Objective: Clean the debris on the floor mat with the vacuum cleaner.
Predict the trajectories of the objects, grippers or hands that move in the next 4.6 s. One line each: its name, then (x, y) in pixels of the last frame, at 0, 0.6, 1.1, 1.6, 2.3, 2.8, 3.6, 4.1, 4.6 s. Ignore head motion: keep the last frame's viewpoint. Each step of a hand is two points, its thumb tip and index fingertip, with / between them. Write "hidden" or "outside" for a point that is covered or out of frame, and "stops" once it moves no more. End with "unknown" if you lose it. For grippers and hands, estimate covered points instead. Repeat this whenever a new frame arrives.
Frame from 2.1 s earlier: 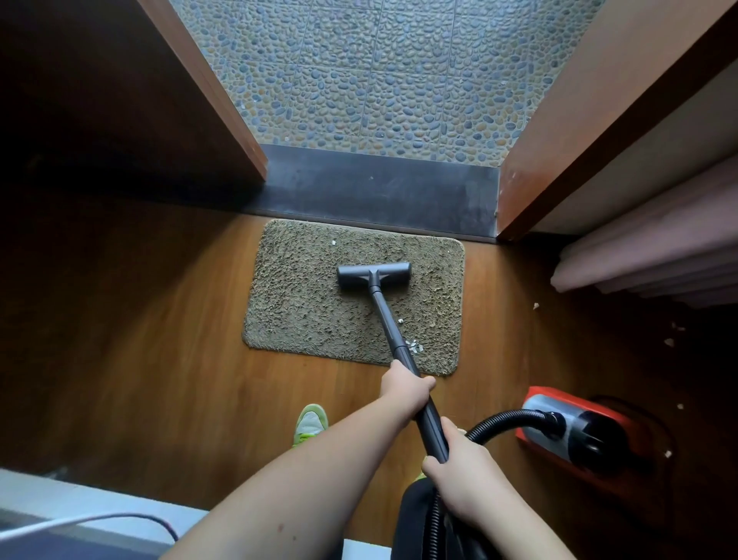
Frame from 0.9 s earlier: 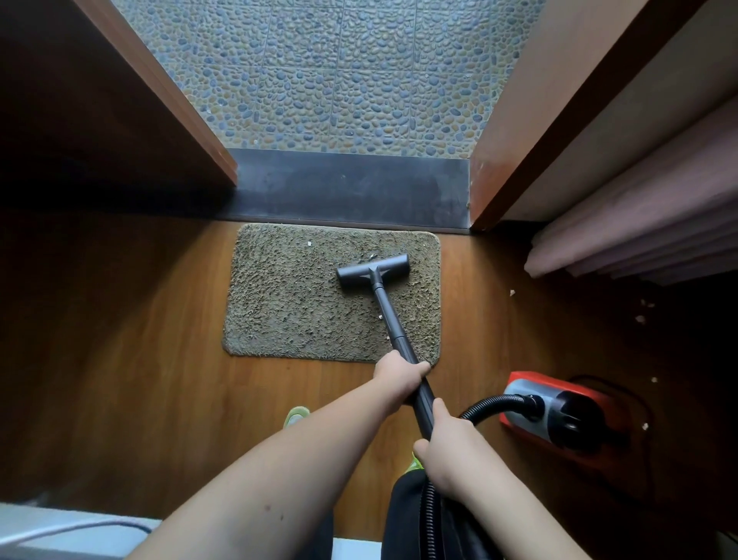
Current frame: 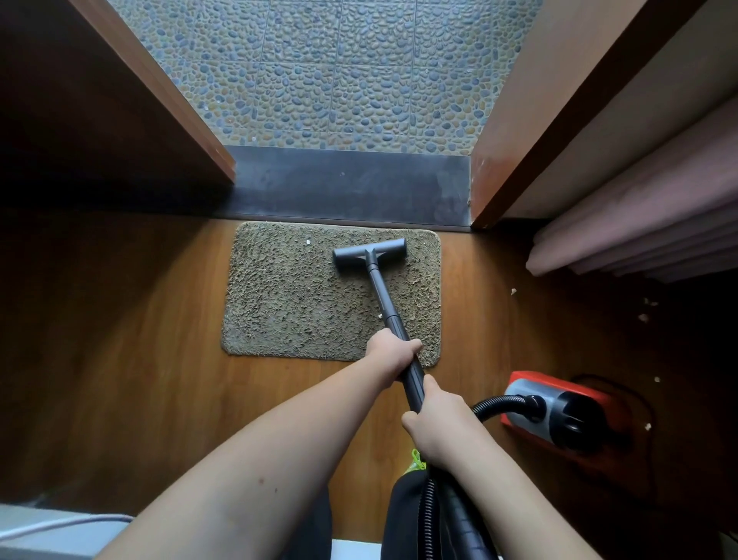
black vacuum wand with floor nozzle: (394, 322) (394, 317) (374, 317) (345, 318) (301, 332) (309, 319) (306, 309) (322, 339) (313, 322)
left hand: (421, 343)/(405, 342) (421, 340)/(405, 338) (402, 337)/(386, 337) (370, 338)/(355, 336) (332, 347)/(321, 350) (339, 334)/(329, 337) (336, 322)/(324, 325) (356, 354)/(344, 356) (342, 338)/(331, 338)
right hand: (412, 409)/(422, 384) (413, 401)/(425, 378) (386, 401)/(399, 376) (343, 400)/(365, 368) (314, 418)/(332, 377) (320, 398)/(339, 356) (313, 385)/(335, 352) (340, 422)/(357, 376) (324, 399)/(341, 359)

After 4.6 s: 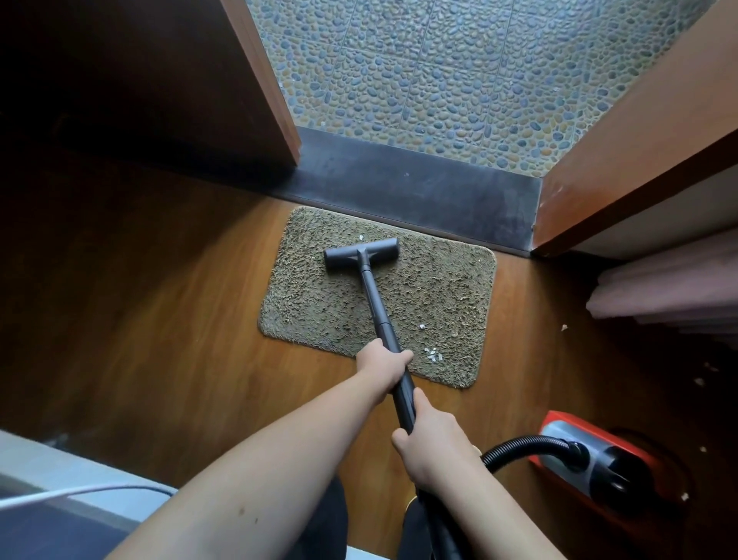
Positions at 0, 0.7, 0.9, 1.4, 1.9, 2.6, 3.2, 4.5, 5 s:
black vacuum wand with floor nozzle: (386, 330) (377, 300) (381, 304) (389, 330) (398, 358) (390, 335) (384, 323) (377, 343) (388, 366)
shaggy olive floor mat: (378, 294) (378, 294) (378, 294) (385, 317) (388, 326) (384, 315) (381, 298) stops
left hand: (409, 352)/(394, 348) (399, 318)/(383, 318) (405, 324)/(388, 325) (416, 350)/(398, 352) (424, 378)/(409, 377) (414, 356)/(400, 354) (407, 343)/(393, 342) (399, 359)/(386, 358) (414, 388)/(405, 387)
right hand: (400, 418)/(417, 378) (381, 376)/(401, 351) (387, 379)/(408, 352) (402, 415)/(420, 385) (417, 457)/(433, 411) (404, 424)/(417, 387) (397, 409)/(410, 380) (387, 433)/(407, 385) (416, 467)/(428, 411)

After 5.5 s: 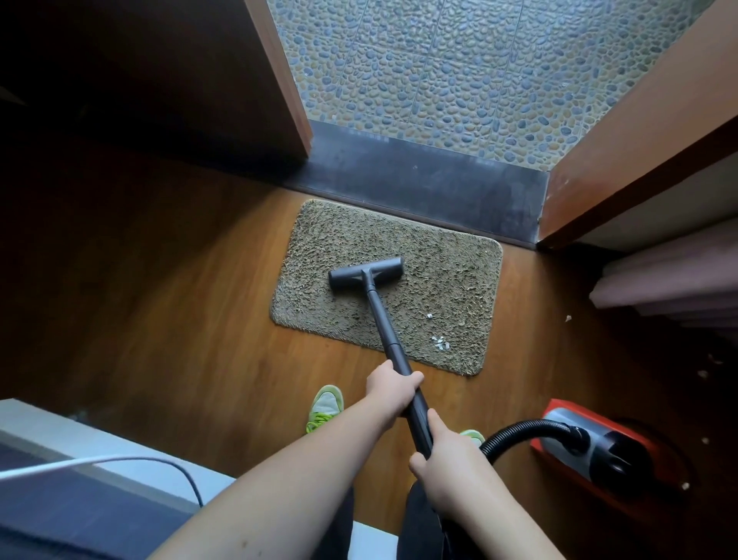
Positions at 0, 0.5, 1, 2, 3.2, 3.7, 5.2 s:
black vacuum wand with floor nozzle: (394, 351) (370, 329) (390, 357) (370, 331) (399, 347) (379, 321) (453, 389)
left hand: (417, 373)/(408, 375) (391, 346)/(379, 346) (415, 377)/(403, 377) (395, 348)/(381, 350) (422, 367)/(411, 367) (403, 340)/(389, 343) (484, 413)/(467, 412)
right hand: (416, 446)/(430, 395) (377, 410)/(397, 368) (416, 453)/(428, 404) (383, 410)/(397, 381) (432, 435)/(435, 389) (396, 400)/(408, 369) (510, 504)/(504, 441)

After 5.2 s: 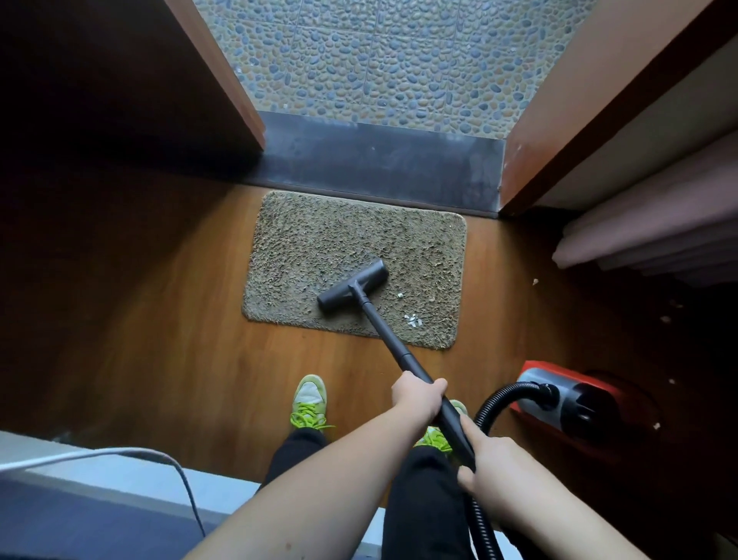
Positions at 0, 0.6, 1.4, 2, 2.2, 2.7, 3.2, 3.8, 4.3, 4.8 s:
black vacuum wand with floor nozzle: (408, 361) (453, 378) (455, 390) (418, 388) (425, 394) (409, 401) (379, 373) (353, 418) (342, 428) (373, 390)
left hand: (443, 381)/(428, 382) (480, 402)/(462, 401) (480, 416)/(460, 414) (434, 421)/(418, 413) (438, 428)/(422, 417) (416, 436)/(402, 421) (379, 412)/(371, 394) (349, 457)/(344, 431) (338, 461)/(335, 423) (370, 423)/(363, 405)
right hand: (459, 462)/(455, 404) (502, 489)/(506, 427) (488, 505)/(497, 449) (412, 506)/(441, 457) (413, 504)/(446, 463) (379, 505)/(413, 467) (324, 462)/(360, 433) (284, 514)/(335, 488) (267, 526)/(319, 498) (312, 477)/(336, 455)

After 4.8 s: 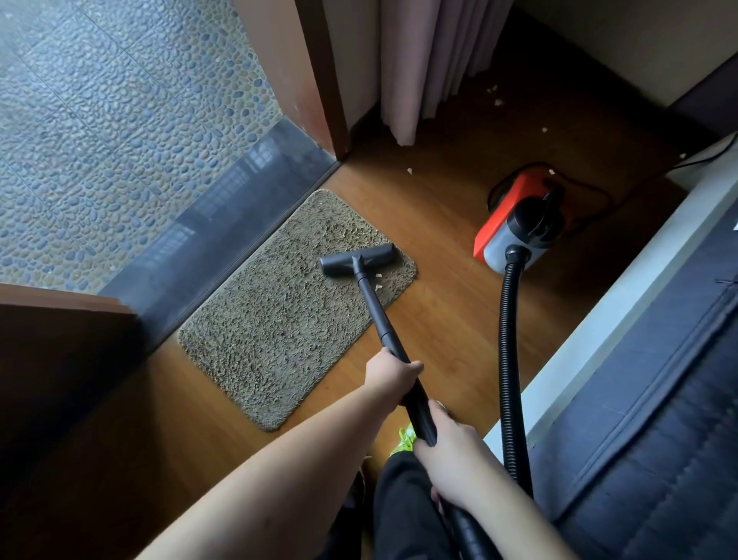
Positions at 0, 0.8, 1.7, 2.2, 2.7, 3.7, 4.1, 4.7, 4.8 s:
black vacuum wand with floor nozzle: (391, 341) (397, 362) (400, 367) (396, 356) (387, 337) (389, 311) (393, 341) (402, 366) (403, 365)
left hand: (418, 363)/(402, 361) (427, 390)/(407, 383) (432, 394)/(411, 387) (422, 379)/(409, 378) (413, 358)/(397, 355) (413, 332)/(403, 333) (419, 365)/(409, 363) (430, 392)/(415, 387) (430, 389)/(415, 385)
right hand: (420, 435)/(419, 405) (422, 469)/(428, 412) (429, 475)/(437, 417) (418, 454)/(431, 403) (407, 428)/(416, 398) (405, 396)/(411, 377) (415, 442)/(424, 397) (426, 478)/(429, 428) (427, 474)/(432, 424)

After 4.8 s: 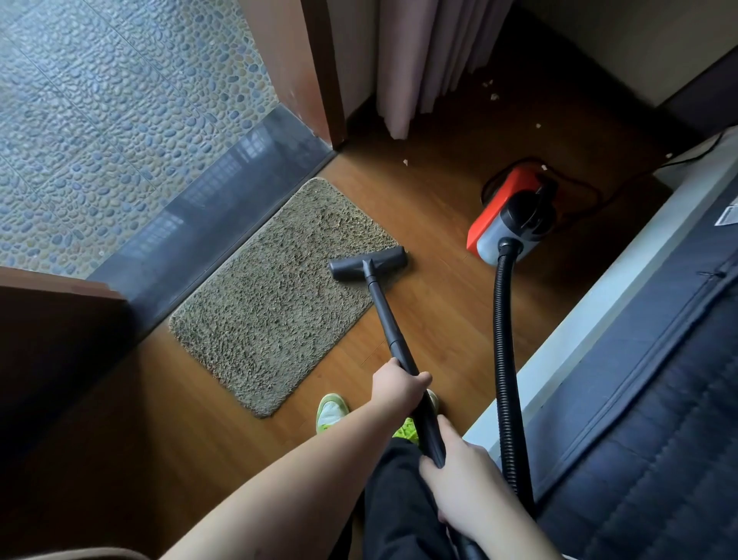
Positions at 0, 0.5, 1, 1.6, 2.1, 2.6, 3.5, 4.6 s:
black vacuum wand with floor nozzle: (399, 348) (390, 323) (394, 344) (393, 364) (360, 320) (345, 303) (393, 364) (368, 317)
left hand: (424, 372)/(410, 369) (415, 345)/(402, 345) (418, 368)/(406, 366) (419, 387)/(403, 382) (383, 339)/(375, 340) (371, 322)/(363, 326) (422, 387)/(398, 376) (392, 339)/(376, 334)
right hand: (423, 449)/(428, 404) (406, 409)/(413, 381) (413, 440)/(426, 390) (418, 466)/(433, 412) (381, 400)/(395, 357) (364, 381)/(377, 345) (421, 467)/(433, 413) (386, 402)/(396, 361)

